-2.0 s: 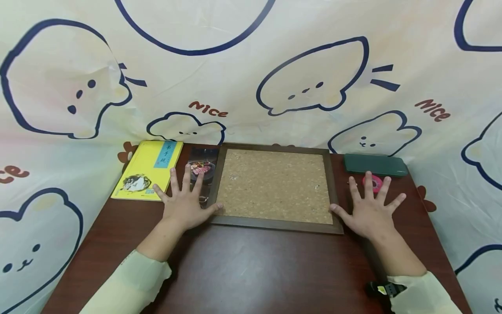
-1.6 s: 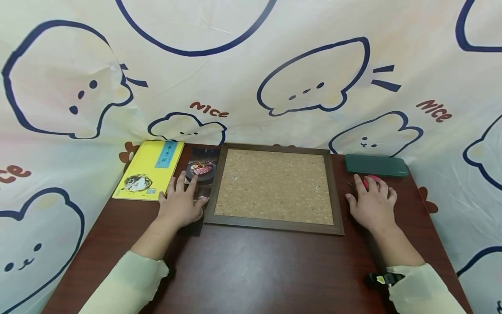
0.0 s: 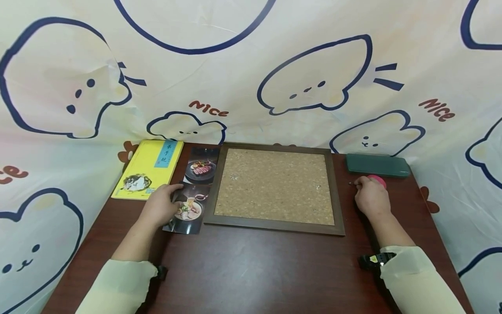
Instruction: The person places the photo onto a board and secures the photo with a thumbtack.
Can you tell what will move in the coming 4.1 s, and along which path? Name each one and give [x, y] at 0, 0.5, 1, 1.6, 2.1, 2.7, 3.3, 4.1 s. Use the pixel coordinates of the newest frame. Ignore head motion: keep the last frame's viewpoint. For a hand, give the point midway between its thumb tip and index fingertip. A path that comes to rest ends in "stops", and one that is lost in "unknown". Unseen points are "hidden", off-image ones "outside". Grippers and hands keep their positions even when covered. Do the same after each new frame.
ramen bowl photo: [187, 210] [185, 204] [189, 199] [204, 190] [214, 188] [225, 186] [236, 183] [246, 182]
small metal thumbtack: [350, 184] [350, 183] [349, 182] [340, 180] [328, 180] [312, 179] [299, 176] [283, 174]
left hand: [176, 194] [173, 188] [176, 181] [190, 177] [201, 175] [211, 174] [222, 171] [234, 172]
right hand: [353, 185] [353, 183] [348, 181] [338, 177] [326, 176] [308, 176] [295, 175] [279, 172]

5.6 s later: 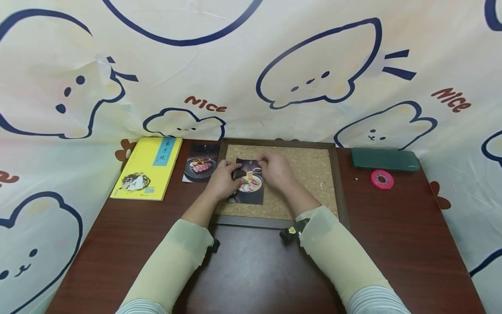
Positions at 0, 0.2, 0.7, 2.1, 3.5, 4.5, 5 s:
left hand: [238, 171] [238, 171] [238, 172] [237, 172] [237, 171] [234, 172] [224, 172]

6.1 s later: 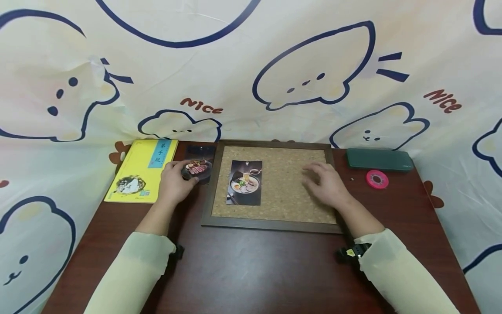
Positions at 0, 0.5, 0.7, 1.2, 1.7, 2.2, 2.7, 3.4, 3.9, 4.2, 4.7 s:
steak plate photo: [198, 164] [198, 164] [197, 165] [196, 165] [195, 166] [194, 163] [194, 162] [202, 158] [217, 160] [224, 161] [234, 163]
small metal thumbtack: [352, 179] [352, 179] [352, 179] [352, 179] [352, 179] [351, 181] [350, 181] [345, 177] [336, 175] [331, 174] [323, 171]
left hand: [188, 170] [183, 169] [182, 169] [184, 170] [183, 171] [183, 168] [182, 165] [191, 162] [203, 163] [209, 165] [219, 167]
right hand: [298, 174] [319, 175] [326, 175] [341, 175] [346, 178] [347, 179] [347, 179] [342, 176] [333, 174] [328, 172] [320, 170]

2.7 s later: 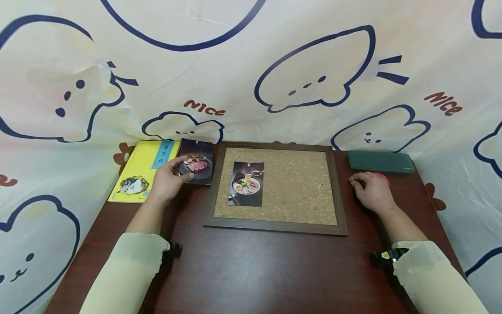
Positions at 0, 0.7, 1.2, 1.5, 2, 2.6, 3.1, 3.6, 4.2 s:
steak plate photo: [196, 162] [205, 159] [219, 160] [226, 161] [236, 164] [249, 168] [259, 172] [269, 176] [279, 181]
small metal thumbtack: [351, 182] [346, 178] [337, 176] [332, 175] [324, 172] [313, 170] [306, 168] [301, 166] [296, 164]
left hand: [185, 166] [193, 163] [205, 164] [211, 165] [221, 168] [234, 171] [246, 174] [256, 178] [267, 183]
right hand: [348, 181] [343, 178] [334, 175] [329, 173] [321, 172] [310, 170] [303, 166] [297, 164] [292, 162]

